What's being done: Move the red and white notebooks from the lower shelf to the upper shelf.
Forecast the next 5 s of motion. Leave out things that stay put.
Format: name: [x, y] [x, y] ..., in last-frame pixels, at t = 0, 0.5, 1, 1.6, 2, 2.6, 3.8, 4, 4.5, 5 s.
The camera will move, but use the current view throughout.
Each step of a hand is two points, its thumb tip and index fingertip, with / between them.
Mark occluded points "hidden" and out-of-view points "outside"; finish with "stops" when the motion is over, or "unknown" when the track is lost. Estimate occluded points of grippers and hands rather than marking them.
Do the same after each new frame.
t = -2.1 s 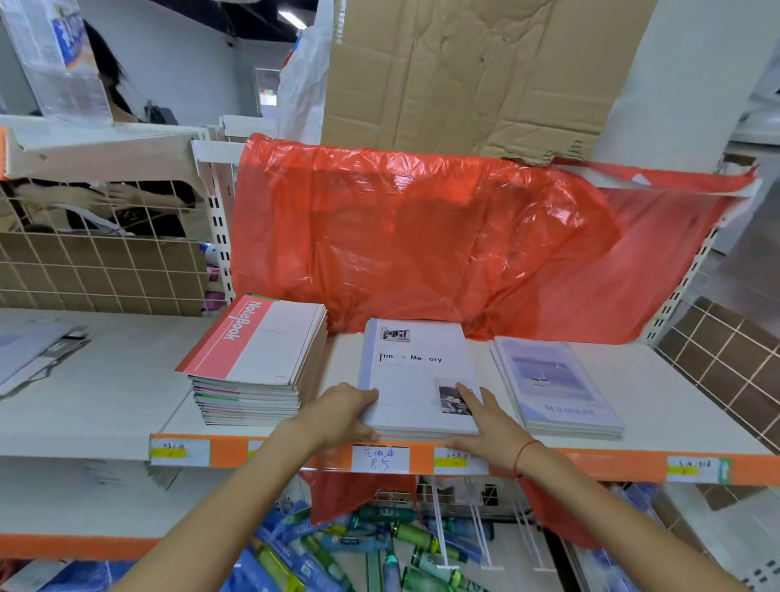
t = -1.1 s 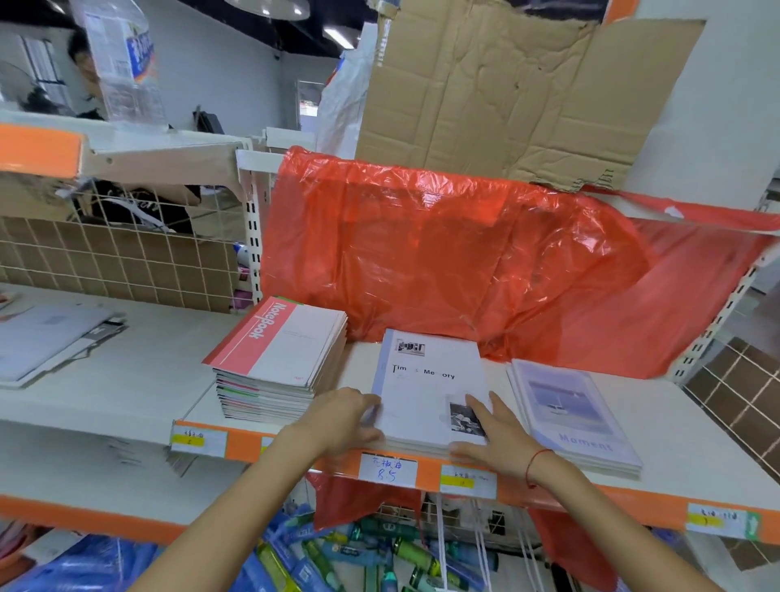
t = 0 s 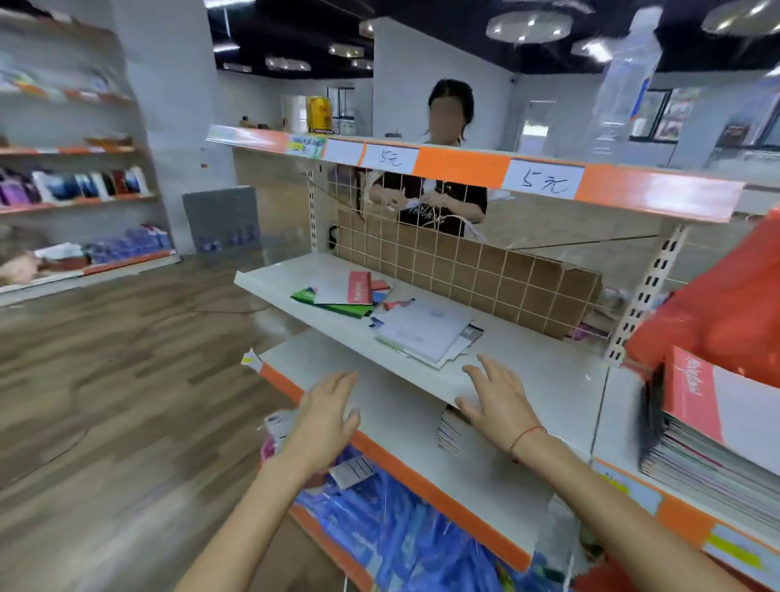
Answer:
red and white notebook: [344, 288] [344, 288] [341, 284] [340, 296] [348, 305] [347, 309] [361, 295] [359, 291] [361, 295] [361, 297]
pale lavender-white notebook: [424, 328] [424, 328] [431, 331] [433, 328] [442, 322] [460, 296] [457, 328] [461, 333] [454, 341] [451, 321]
left hand: [360, 404]/[354, 375] [320, 331]/[322, 305] [326, 303]/[330, 280] [368, 288]/[359, 284] [348, 303]/[350, 290] [332, 290]/[317, 285] [343, 308]/[356, 295] [354, 306]/[357, 303] [347, 309]/[360, 299] [349, 311]/[360, 300]
right hand: [456, 390]/[463, 358] [402, 338]/[420, 314] [384, 326]/[419, 333] [386, 322]/[412, 327] [410, 320]/[417, 299] [442, 298]/[440, 291] [410, 328]/[440, 312] [434, 360]/[441, 325] [439, 361]/[445, 352] [461, 336]/[434, 324]

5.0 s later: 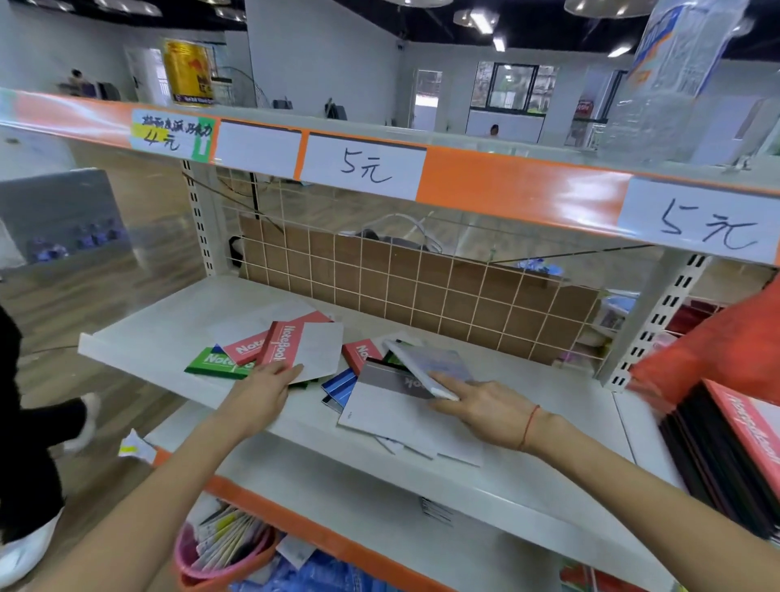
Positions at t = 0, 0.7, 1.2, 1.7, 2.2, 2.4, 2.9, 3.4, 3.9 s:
red and white notebook: [300, 350] [306, 350] [410, 333] [751, 400] outside outside outside [771, 451] [771, 451]
pale lavender-white notebook: [430, 369] [436, 374] [527, 346] outside outside outside outside outside outside
left hand: [286, 381]/[300, 358] [282, 382]/[308, 347] [345, 392]/[394, 346] [748, 464]/outside outside outside outside outside outside
right hand: [465, 408]/[425, 396] [473, 397]/[457, 389] [617, 420]/[568, 369] outside outside outside outside outside outside

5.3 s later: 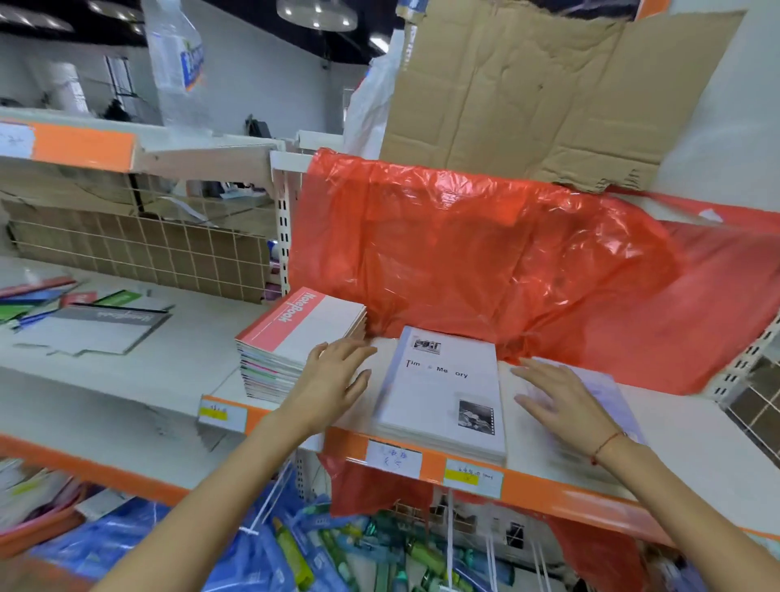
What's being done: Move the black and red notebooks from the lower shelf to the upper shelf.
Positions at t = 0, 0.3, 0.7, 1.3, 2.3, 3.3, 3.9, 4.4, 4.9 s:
red and white notebook: [30, 283] [30, 283] [30, 283] [30, 283] [15, 286] outside [3, 291] outside [30, 261]
black-gray and white notebook: [95, 328] [95, 328] [95, 328] [95, 328] [112, 317] [129, 314] [144, 313] [141, 318] [149, 290]
left hand: [365, 370]/[372, 352] [212, 384]/[226, 364] outside outside outside [27, 296]/[31, 283] outside/[25, 294] outside outside/[18, 243]
right hand: [512, 396]/[509, 373] [338, 374]/[344, 356] [113, 385]/[131, 378] [56, 354]/[64, 346] [47, 334]/[78, 305] [90, 335]/[95, 310] [85, 371]/[97, 338] [87, 374]/[89, 344] [117, 316]/[107, 284]

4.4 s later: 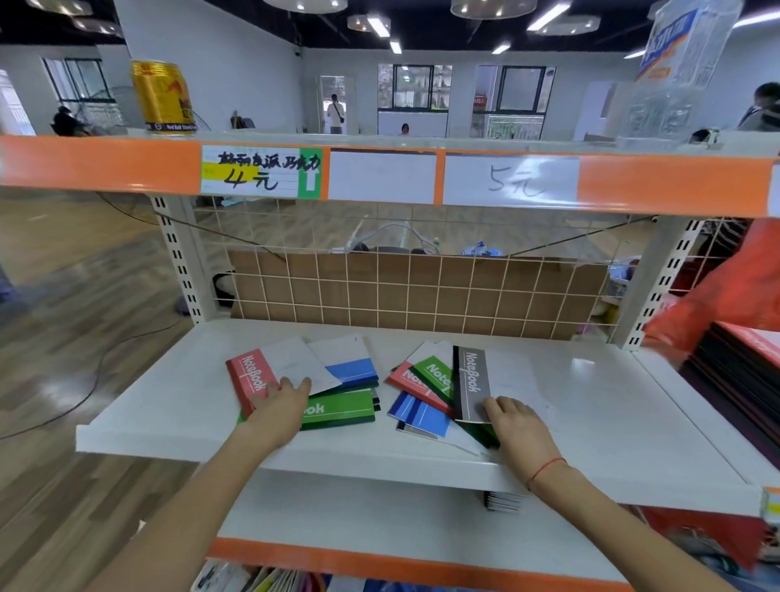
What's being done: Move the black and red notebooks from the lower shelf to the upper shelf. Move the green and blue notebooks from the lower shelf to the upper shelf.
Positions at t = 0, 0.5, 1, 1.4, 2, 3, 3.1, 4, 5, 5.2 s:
red and white notebook: [280, 372] [373, 335] [586, 341] [619, 356] [632, 355] [751, 362] [751, 364] [750, 369] [742, 345] [742, 345]
black-gray and white notebook: [497, 385] [566, 355] outside outside outside hidden hidden hidden hidden hidden
left hand: [279, 410]/[305, 374] [370, 358]/[397, 318] [598, 403]/[625, 347] [664, 430]/[682, 372] [689, 407]/[708, 364] outside outside outside [655, 404]/[608, 371] [511, 405]/[486, 382]
right hand: [507, 474]/[495, 434] [600, 401]/[564, 360] outside outside outside outside outside outside [732, 409]/[710, 360] [607, 422]/[583, 361]

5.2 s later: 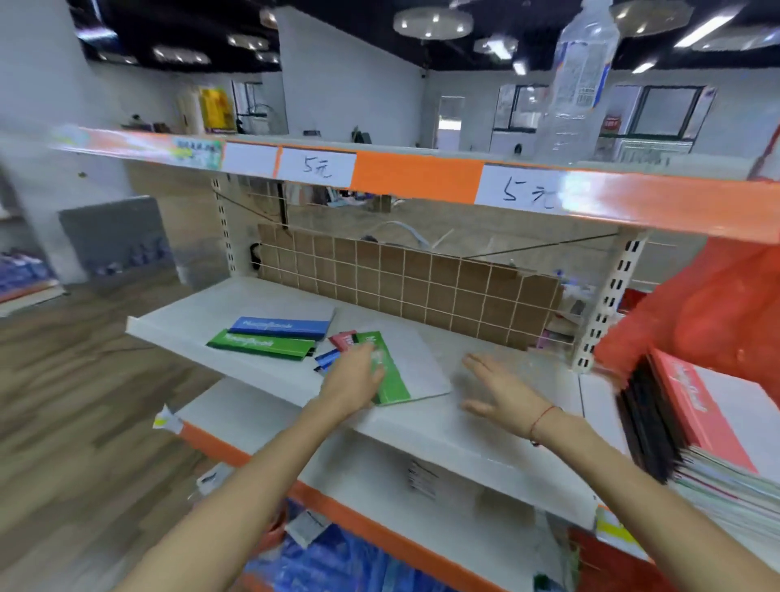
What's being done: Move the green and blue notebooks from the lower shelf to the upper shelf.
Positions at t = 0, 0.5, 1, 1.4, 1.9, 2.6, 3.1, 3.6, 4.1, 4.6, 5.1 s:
green and white notebook: [402, 365] [396, 362] [390, 355] [398, 360] [402, 358] [392, 364] [401, 365] [487, 303] [759, 369] [744, 410] [764, 420]
blue and white notebook: [285, 319] [279, 315] [270, 321] [268, 323] [269, 327] [268, 324] [262, 316] [369, 282] [593, 307] [642, 315] [703, 315]
green and white notebook: [262, 344] [262, 344] [262, 344] [262, 344] [245, 326] [281, 335] stops
left hand: [380, 362]/[375, 343] [306, 339]/[298, 317] [314, 342]/[299, 324] [290, 350]/[288, 322] [268, 358]/[284, 334] [257, 338]/[280, 333] [246, 332]/[261, 327] [332, 316]/[350, 286] [530, 346]/[552, 315] [585, 355]/[596, 322] [627, 355]/[658, 319]
right hand: [455, 395]/[460, 344] [376, 396]/[391, 364] [368, 387]/[391, 362] [367, 383]/[393, 396] [395, 388]/[399, 365] [390, 392]/[397, 386] [416, 426]/[403, 386] [534, 331]/[518, 295] outside/[776, 370] [748, 454]/[693, 415] [770, 472]/[700, 427]

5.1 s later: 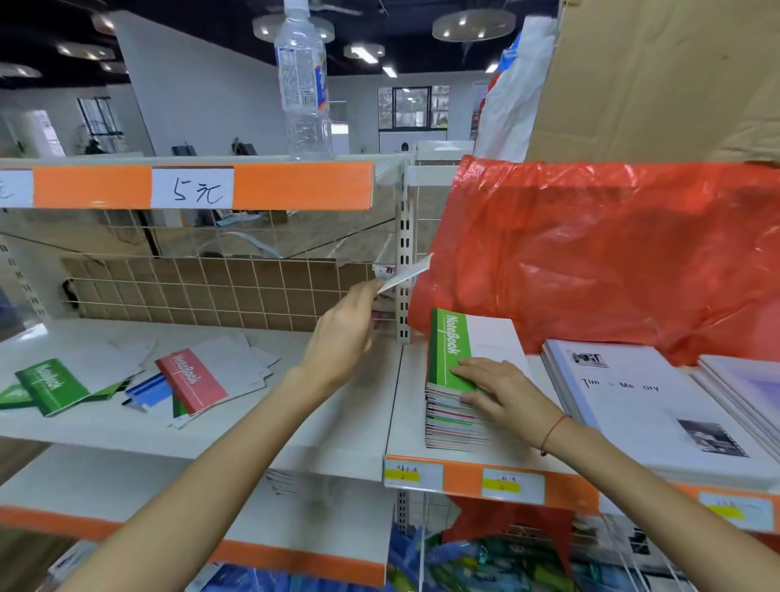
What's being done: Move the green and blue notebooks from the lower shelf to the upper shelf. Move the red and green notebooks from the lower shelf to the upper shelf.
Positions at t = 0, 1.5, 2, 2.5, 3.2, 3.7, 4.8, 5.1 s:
blue and white notebook: [403, 275] [481, 351] [483, 354] [482, 356] [482, 355] [482, 353] [436, 347] hidden
left hand: [360, 320]/[380, 284] [473, 392]/[454, 361] [470, 392]/[453, 361] [463, 394]/[449, 358] [454, 397]/[447, 355] [462, 393]/[434, 384] [206, 348]/[213, 337] [110, 383]/[100, 364]
right hand: [460, 390]/[449, 367] [516, 401]/[514, 379] [518, 408]/[520, 395] [523, 417]/[544, 421] [524, 414]/[547, 422] [516, 406]/[545, 419] [279, 363]/[279, 333] [223, 403]/[212, 358]

